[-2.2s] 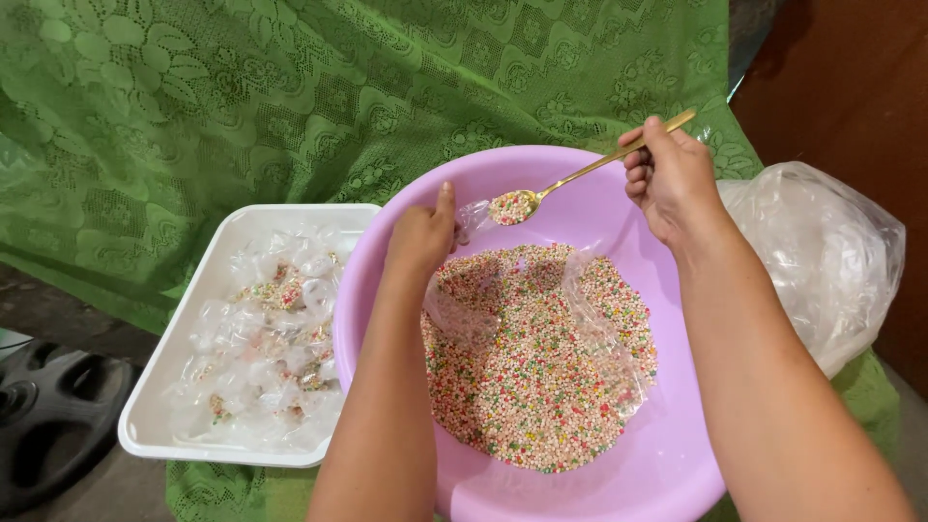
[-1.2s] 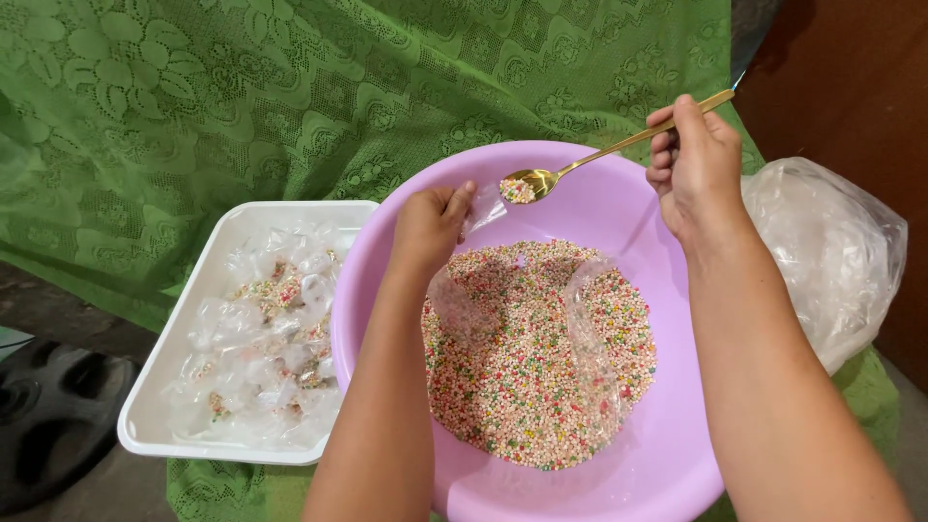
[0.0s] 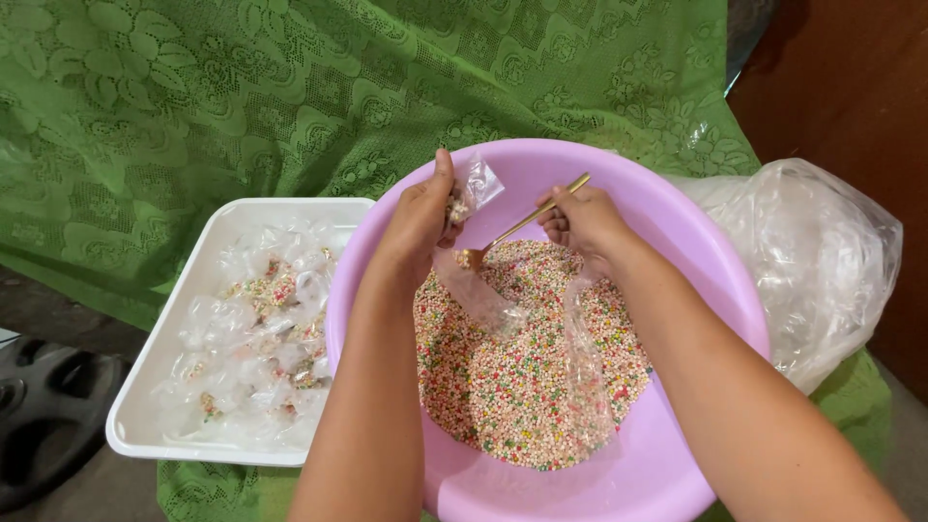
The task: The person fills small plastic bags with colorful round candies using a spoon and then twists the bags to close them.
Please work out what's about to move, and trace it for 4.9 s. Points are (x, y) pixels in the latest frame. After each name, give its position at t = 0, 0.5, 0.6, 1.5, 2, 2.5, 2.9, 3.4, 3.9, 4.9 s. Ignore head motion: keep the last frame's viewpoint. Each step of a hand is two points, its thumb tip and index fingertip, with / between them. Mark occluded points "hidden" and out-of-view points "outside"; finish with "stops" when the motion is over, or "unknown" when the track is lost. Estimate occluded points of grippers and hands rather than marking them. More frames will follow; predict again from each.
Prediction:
long gold spoon: (523, 222) (610, 148) (611, 145) (630, 140) (601, 139) (610, 149) (523, 221) (601, 158) (632, 132) (641, 126)
left hand: (444, 146)/(460, 199) (435, 162)/(457, 212) (446, 166)/(460, 215) (465, 168)/(450, 222) (466, 169)/(470, 224) (450, 149)/(448, 204) (471, 148)/(491, 183) (456, 164)/(465, 221) (476, 178)/(476, 202) (487, 177)/(478, 210)
right hand: (558, 189)/(538, 203) (687, 102)/(647, 120) (686, 97)/(648, 117) (703, 92)/(670, 116) (667, 91)/(629, 118) (660, 91)/(629, 122) (549, 191)/(531, 205) (671, 108)/(634, 128) (713, 83)/(673, 102) (721, 80)/(682, 100)

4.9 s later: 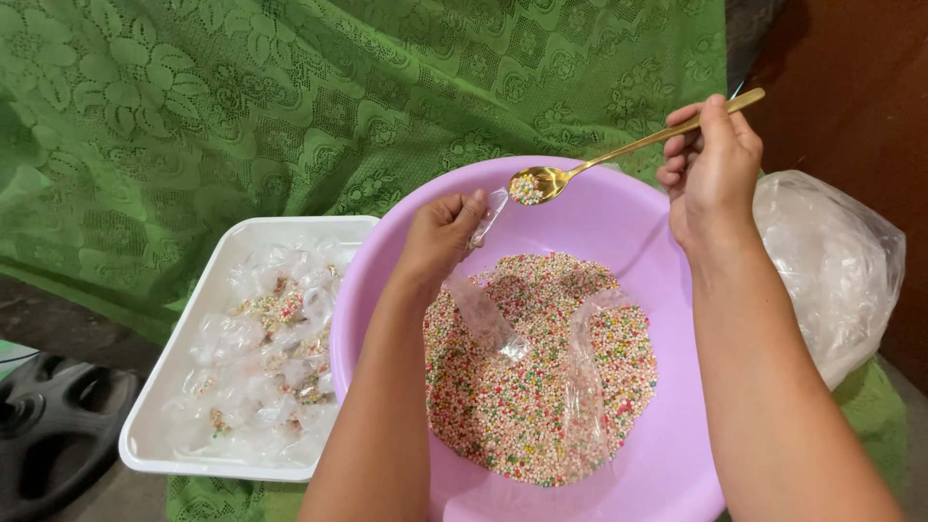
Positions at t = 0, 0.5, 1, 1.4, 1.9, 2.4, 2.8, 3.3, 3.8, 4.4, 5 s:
long gold spoon: (637, 144) (639, 143) (654, 137) (656, 137) (652, 139) (655, 139) (635, 145) (644, 147) (543, 228) (592, 180) (602, 164)
small clear plastic bag: (463, 278) (472, 271) (475, 274) (476, 276) (476, 275) (477, 275) (484, 276) (486, 250) (419, 236) (464, 283) (464, 280)
left hand: (486, 195)/(477, 228) (497, 214)/(497, 212) (494, 210)/(506, 229) (501, 224)/(505, 226) (503, 227)/(501, 226) (504, 228)/(504, 225) (505, 217)/(513, 231) (472, 184)/(498, 182) (391, 149)/(421, 146) (470, 200)/(476, 234) (475, 202)/(480, 232)
right hand: (714, 97)/(677, 118) (718, 95)/(682, 117) (741, 87)/(702, 112) (740, 88)/(702, 111) (733, 86)/(696, 112) (735, 85)/(698, 112) (709, 80)/(671, 113) (706, 88)/(669, 116) (570, 184)/(554, 202) (649, 130)/(619, 148) (668, 111)/(636, 132)

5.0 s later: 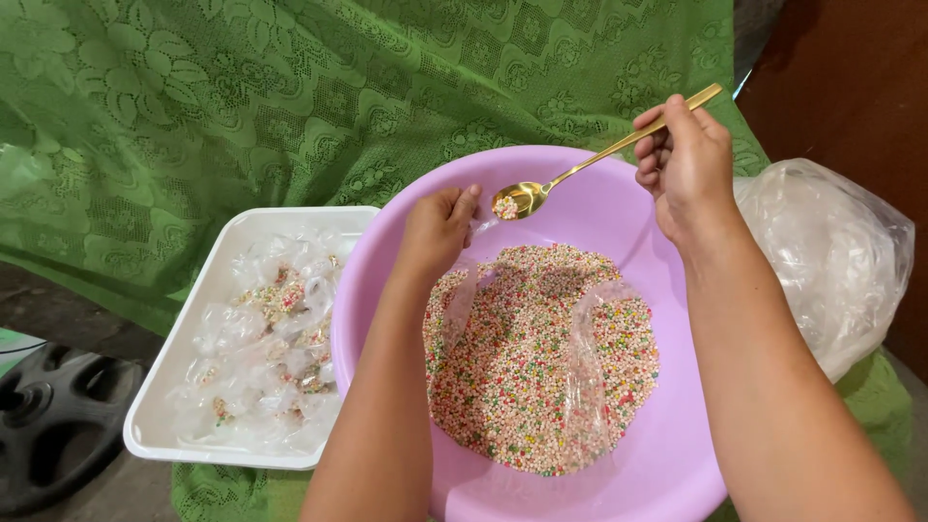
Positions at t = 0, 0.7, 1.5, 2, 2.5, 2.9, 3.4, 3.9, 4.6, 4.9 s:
long gold spoon: (606, 152) (608, 159) (544, 331) stops
small clear plastic bag: (465, 270) (453, 245) (498, 199) (508, 166) (497, 206) (507, 198) (510, 206) (519, 188) (495, 187) (309, 196)
left hand: (478, 191)/(482, 221) (440, 145)/(462, 170) (524, 187)/(515, 165) (467, 194)/(475, 208) (497, 226)/(486, 220) (496, 177)/(502, 180) (508, 200)/(506, 177) (515, 186)/(508, 177) (481, 161)/(479, 174) (288, 170)/(282, 176)
right hand: (674, 97)/(641, 119) (653, 100)/(621, 134) (494, 197)/(496, 188) (599, 171)/(601, 155) (529, 202)/(518, 200) (485, 237)/(495, 265) (508, 187)/(525, 163) (533, 178)/(535, 178) (497, 184)/(501, 178) (610, 279)/(579, 258)

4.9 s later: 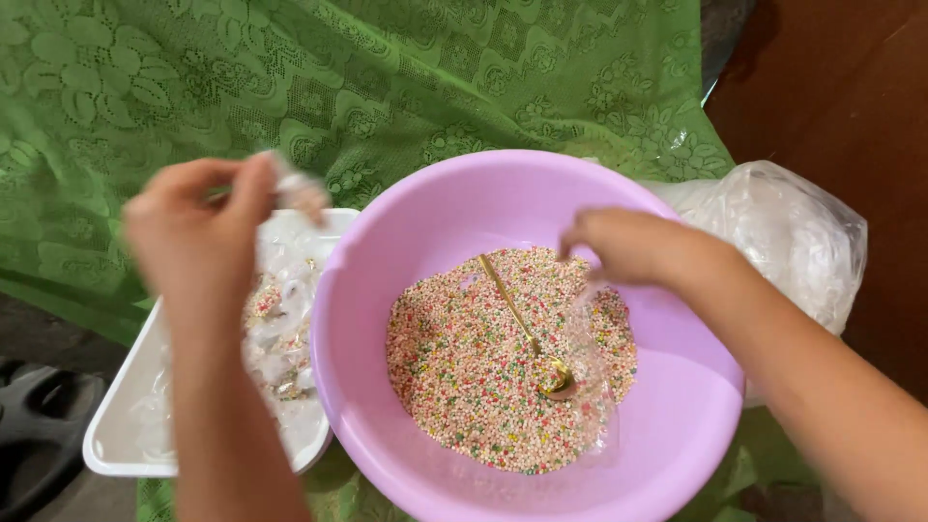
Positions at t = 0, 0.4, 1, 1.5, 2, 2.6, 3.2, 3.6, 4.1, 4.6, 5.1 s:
long gold spoon: (526, 331) (526, 331) (526, 331) (526, 331) (526, 331) (534, 329) (590, 220) (554, 263) (561, 230) (537, 258) (623, 158)
small clear plastic bag: (592, 370) (552, 352) (474, 225) (488, 200) (510, 238) (422, 232) (424, 236) (428, 248) (427, 253) (430, 263) (444, 277)
left hand: (273, 161)/(266, 168) (269, 219)/(264, 204) (505, 198)/(503, 186) (408, 163)/(400, 163) (439, 120)/(436, 128) (452, 165)/(442, 158) (441, 163)/(452, 169) (442, 156)/(452, 193) (446, 171)/(444, 187) (468, 197)/(465, 210) (480, 200)/(480, 234)
right hand: (594, 274)/(563, 254) (598, 232)/(565, 231) (562, 158)/(567, 172) (575, 213)/(587, 217) (501, 216)/(484, 212) (508, 300)/(509, 270) (578, 166)/(580, 188) (546, 214)/(550, 236) (564, 178)/(558, 205) (546, 197)/(537, 219) (685, 110)/(656, 126)

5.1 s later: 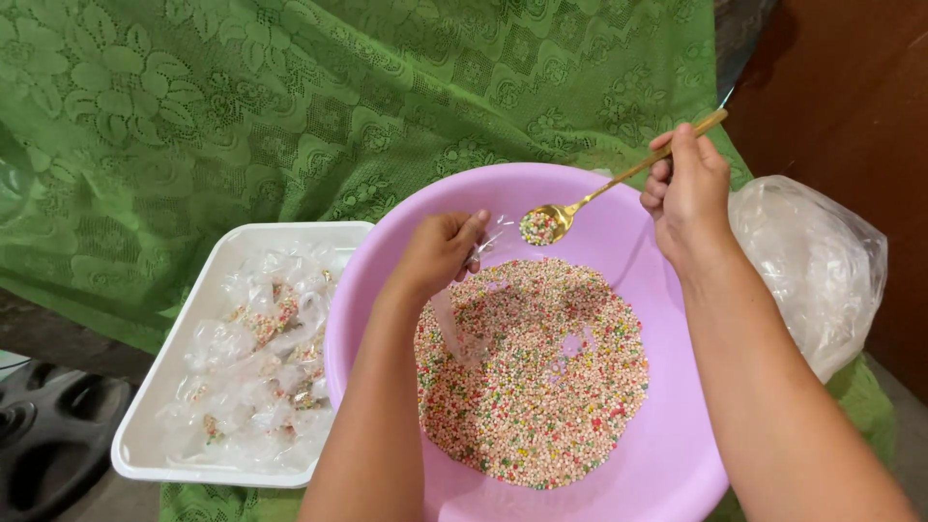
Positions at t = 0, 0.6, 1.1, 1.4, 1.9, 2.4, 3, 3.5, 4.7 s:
long gold spoon: (624, 175) (621, 145) (513, 248) (537, 218) (595, 168) (603, 177) (536, 331) stops
small clear plastic bag: (448, 293) (456, 278) (455, 282) (441, 300) (441, 297) (452, 287) (490, 240) (539, 203) (499, 203)
left hand: (484, 216)/(484, 249) (452, 175)/(486, 222) (451, 164)/(480, 209) (452, 183)/(469, 227) (442, 192)/(465, 244) (456, 174)/(477, 203) (491, 173)/(491, 161) (538, 250)/(517, 250) (498, 204)/(495, 184)
right hand: (686, 127)/(657, 142) (687, 117)/(655, 125) (539, 221)/(524, 232) (572, 188)/(557, 197) (647, 143)/(631, 146) (647, 132)/(625, 150) (496, 223)/(498, 177) (590, 151)/(581, 133) (493, 237)/(518, 214)

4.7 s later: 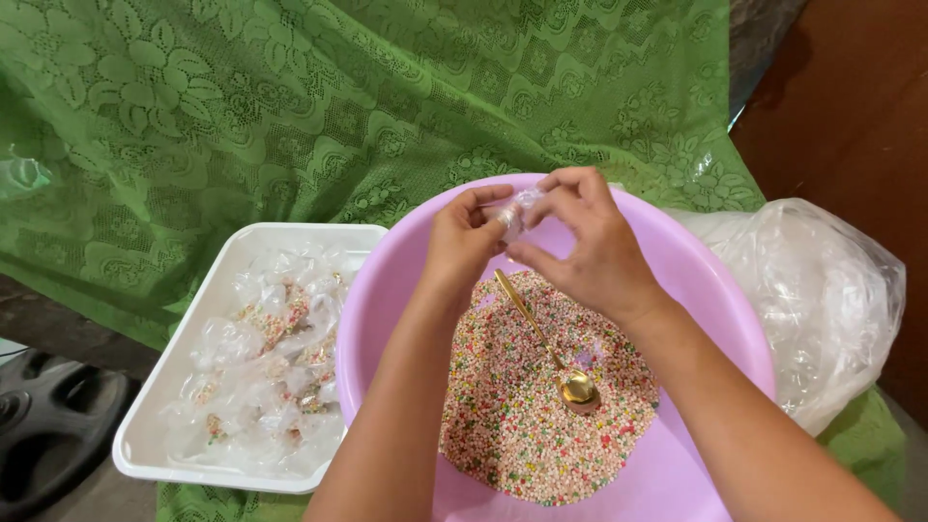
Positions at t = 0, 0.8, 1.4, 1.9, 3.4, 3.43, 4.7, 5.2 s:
small clear plastic bag: (516, 213) (439, 176) hidden hidden hidden hidden hidden hidden
small clear plastic bag: hidden hidden (828, 255) (557, 215) (484, 262) (481, 258) (480, 271) (472, 276)
left hand: (515, 214)/(511, 193) (412, 158)/(425, 170) (299, 271)/(281, 267) (542, 216)/(559, 201) (402, 172)/(420, 177) (398, 171)/(412, 176) (496, 226)/(488, 224) (487, 205)/(489, 212)
right hand: (511, 248)/(537, 226) (636, 158)/(635, 149) (852, 242)/(824, 233) (660, 192)/(647, 201) (544, 322)/(540, 317) (549, 311)/(542, 308) (520, 320)/(528, 315) (525, 321)/(523, 298)

